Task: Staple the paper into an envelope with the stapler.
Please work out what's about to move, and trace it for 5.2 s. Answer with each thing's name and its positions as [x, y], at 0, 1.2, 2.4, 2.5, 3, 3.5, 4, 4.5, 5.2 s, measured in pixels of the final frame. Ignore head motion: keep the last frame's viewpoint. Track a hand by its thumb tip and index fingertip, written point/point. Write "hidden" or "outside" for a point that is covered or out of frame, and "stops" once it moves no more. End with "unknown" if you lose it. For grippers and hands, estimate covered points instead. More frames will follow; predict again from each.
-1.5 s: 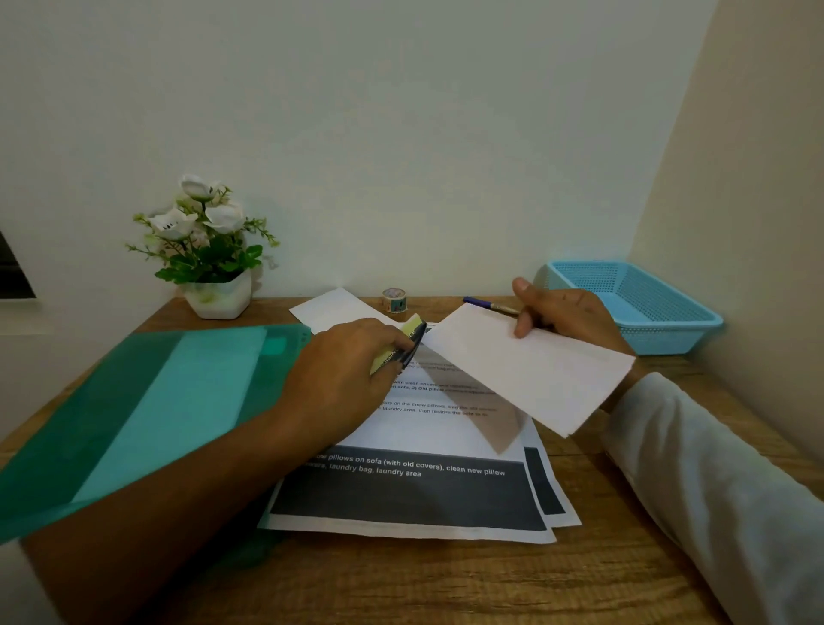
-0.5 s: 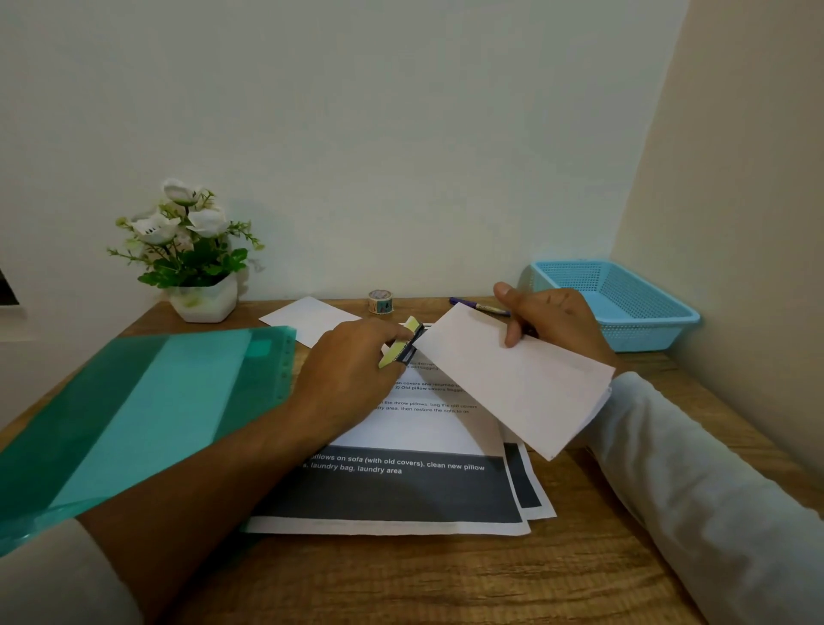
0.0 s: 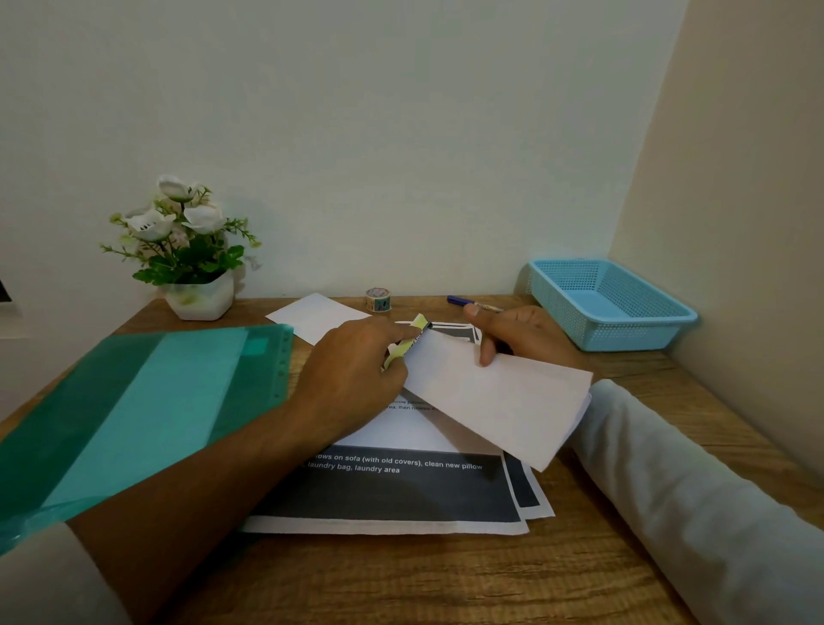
yellow-green stapler: [407, 341] [424, 349] [460, 331] [474, 302] hidden hidden hidden hidden hidden
folded white paper: [500, 393] [429, 377] hidden hidden hidden hidden hidden hidden hidden
white envelope: [318, 316] [318, 316] [366, 311] [384, 301] [363, 185] [365, 288] [354, 288] [357, 305] [380, 297]
left hand: [403, 350]/[413, 311] [420, 352]/[430, 322] [424, 321]/[435, 298] [410, 306]/[420, 270] [342, 157]/[359, 164] [322, 158]/[318, 135] [318, 145]/[338, 127] [329, 125]/[344, 130] [371, 127]/[372, 136]
right hand: [466, 306]/[482, 359] [439, 358]/[443, 325] [460, 312]/[447, 311] [468, 280]/[455, 288] [417, 145]/[416, 142] [413, 204]/[421, 182] [442, 169]/[437, 133] [411, 183]/[396, 173] [406, 132]/[401, 145]

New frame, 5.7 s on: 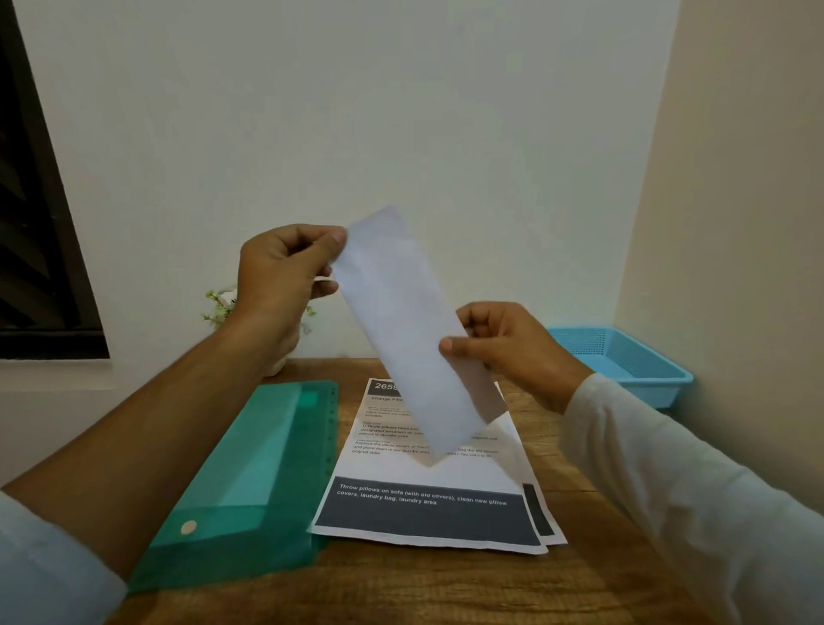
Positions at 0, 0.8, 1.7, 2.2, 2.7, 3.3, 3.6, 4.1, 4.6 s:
white envelope: [415, 330] [442, 430] [401, 426] [400, 427] [400, 425] [400, 427] [408, 419] [415, 407] [382, 420]
left hand: [339, 235]/[340, 237] [373, 428]/[374, 424] [357, 450]/[367, 436] [358, 451]/[374, 442] [369, 444]/[384, 425] [366, 445]/[367, 451] [371, 444]/[368, 446] [364, 406]/[369, 387] [305, 424]/[302, 404]
right hand: [445, 343]/[444, 338] [497, 426]/[486, 413] [406, 417]/[378, 407] [398, 420]/[377, 413] [405, 414]/[379, 404] [407, 417]/[383, 405] [426, 443]/[421, 392] [437, 396]/[417, 369] [458, 396]/[461, 385]

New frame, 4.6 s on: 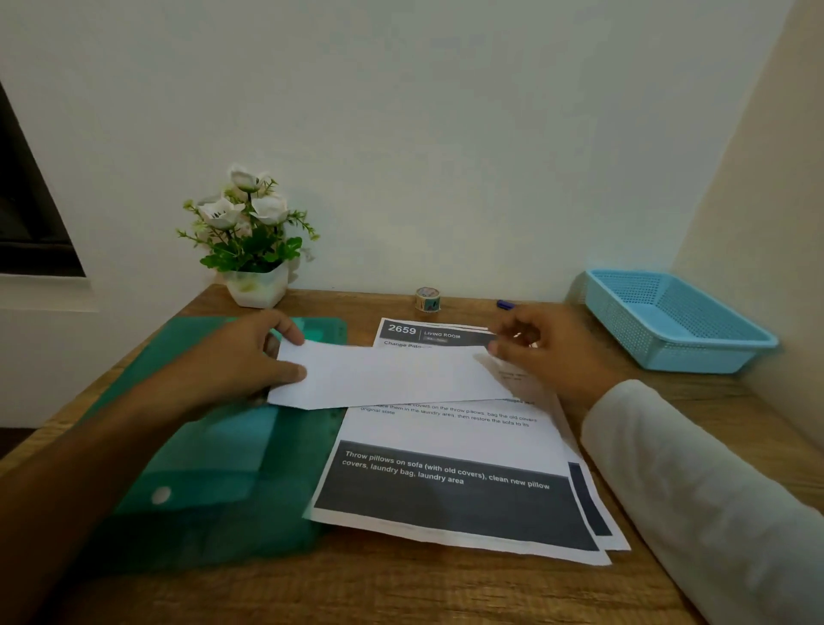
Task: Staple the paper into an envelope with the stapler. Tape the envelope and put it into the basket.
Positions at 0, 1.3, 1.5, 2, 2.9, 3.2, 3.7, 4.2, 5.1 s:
white envelope: [399, 376] [404, 382] [368, 383] stops
small patterned tape roll: [427, 299] [444, 296] [465, 318] [471, 344] [469, 344] [465, 340] [434, 314] [426, 301] [423, 300]
stamp-like piece of teal tape: hidden hidden hidden hidden hidden hidden [494, 343] [499, 352] [473, 344]
left hand: [304, 371]/[301, 347] [438, 302]/[436, 300] [464, 324]/[461, 327] [468, 360]/[467, 345] [465, 359]/[468, 346] [459, 354]/[460, 346] [434, 325]/[423, 326] [435, 300]/[422, 298] [467, 347]/[467, 352]
right hand: [489, 347]/[492, 334] [474, 373]/[474, 354] [480, 355]/[483, 341] [483, 357]/[485, 340] [491, 349]/[491, 344] [486, 347]/[484, 350] [505, 350]/[504, 342] [507, 355]/[505, 335] [488, 347]/[493, 339]

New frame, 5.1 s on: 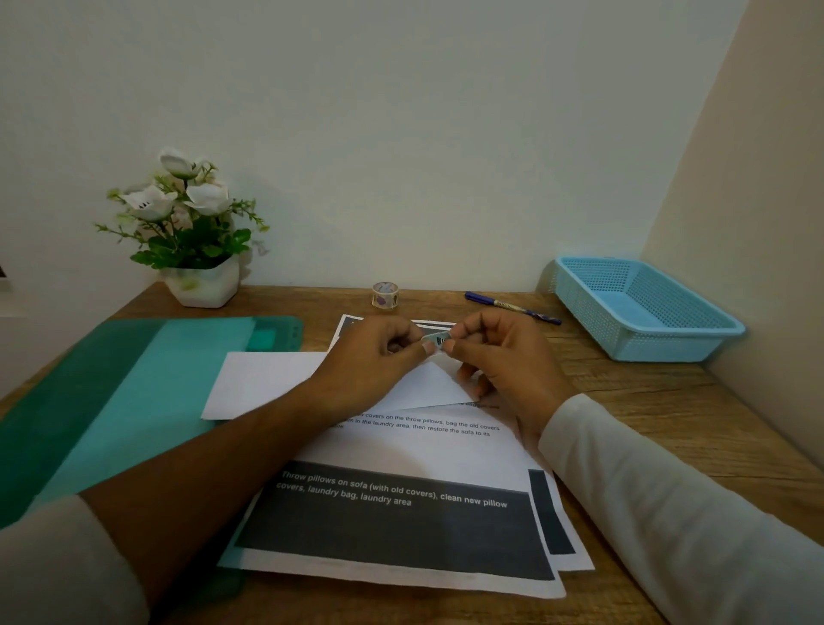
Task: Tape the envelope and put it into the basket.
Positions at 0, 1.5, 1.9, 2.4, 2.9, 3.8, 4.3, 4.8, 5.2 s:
stamp-like piece of teal tape: [435, 341] [430, 350] [431, 353] [422, 351] [422, 351] [423, 355] [428, 352] [431, 357] [437, 360]
left hand: [429, 345]/[429, 350] [413, 351]/[424, 338] [413, 354]/[421, 340] [414, 352]/[415, 335] [415, 352]/[411, 330] [415, 349]/[412, 328] [415, 350]/[411, 329] [416, 350]/[412, 331] [423, 358]/[418, 334]
right hand: [451, 344]/[456, 335] [448, 340]/[454, 346] [443, 355]/[421, 348] [431, 362]/[412, 350] [432, 359]/[412, 350] [439, 361]/[415, 354] [437, 357]/[434, 359] [430, 366]/[418, 356] [416, 395]/[426, 329]

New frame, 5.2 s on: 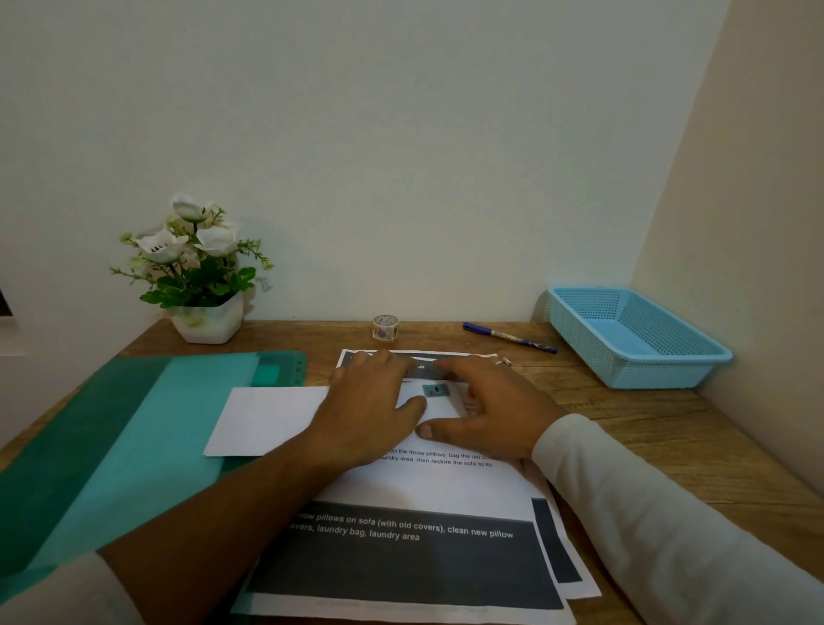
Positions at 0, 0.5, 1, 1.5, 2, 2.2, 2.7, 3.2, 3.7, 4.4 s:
white envelope: [331, 417] [331, 417] [344, 439] [347, 435] [341, 422] [347, 416] [473, 397] [618, 377] [665, 366] [734, 359]
stamp-like piece of teal tape: [436, 390] [436, 390] [424, 393] [436, 378] [435, 369] [433, 367] [579, 356] [764, 361] [819, 366] [819, 376]
left hand: [425, 390]/[419, 367] [438, 412]/[413, 379] [421, 425]/[390, 388] [406, 393]/[413, 363] [432, 380]/[429, 351] [425, 366]/[432, 354] [410, 362]/[417, 340] [486, 333]/[484, 301] [529, 324]/[524, 340] [557, 348]/[558, 338]
right hand: [418, 428]/[427, 362] [418, 438]/[427, 359] [421, 437]/[429, 364] [432, 396]/[442, 355] [435, 374]/[431, 371] [446, 360]/[430, 373] [592, 339]/[581, 358] [810, 350]/[770, 363] outside outside

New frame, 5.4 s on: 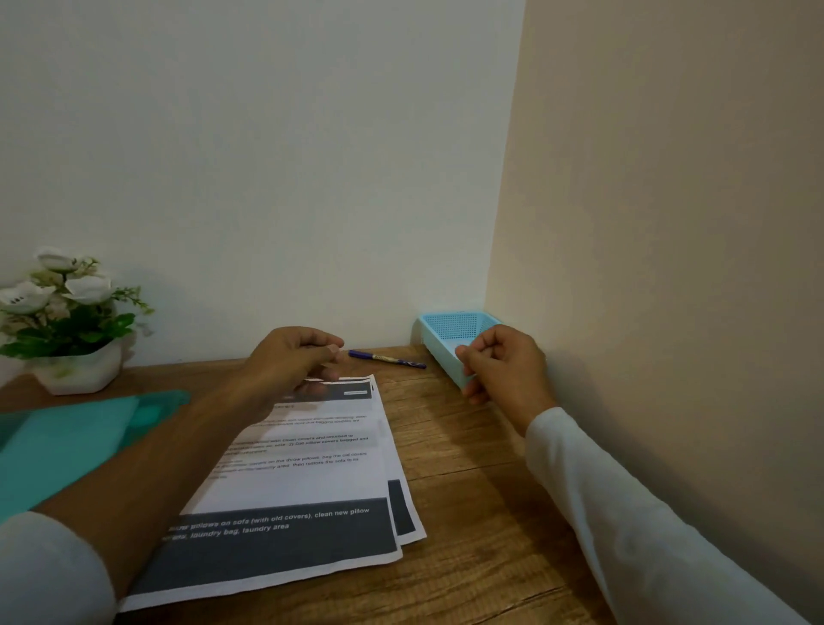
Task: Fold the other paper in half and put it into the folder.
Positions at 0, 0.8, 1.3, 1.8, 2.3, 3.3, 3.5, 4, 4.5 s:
printed sheet numbered 2659: [283, 466] [283, 466] [283, 466] [300, 456] [296, 450] [307, 464] [306, 462] [311, 472] [310, 478]
left hand: [333, 349]/[339, 344] [266, 418]/[267, 392] [268, 419]/[269, 385] [270, 427]/[266, 387] [257, 403]/[223, 336] [212, 392]/[243, 400] [261, 411]/[268, 394] [269, 425]/[267, 388] [284, 435]/[281, 393]
right hand: [458, 351]/[467, 358] [276, 448]/[288, 405] [321, 405]/[346, 369] [337, 387]/[372, 340] [352, 388]/[345, 366] [382, 375]/[359, 386] [324, 399]/[337, 396] [314, 424]/[335, 383] [277, 458]/[296, 405]

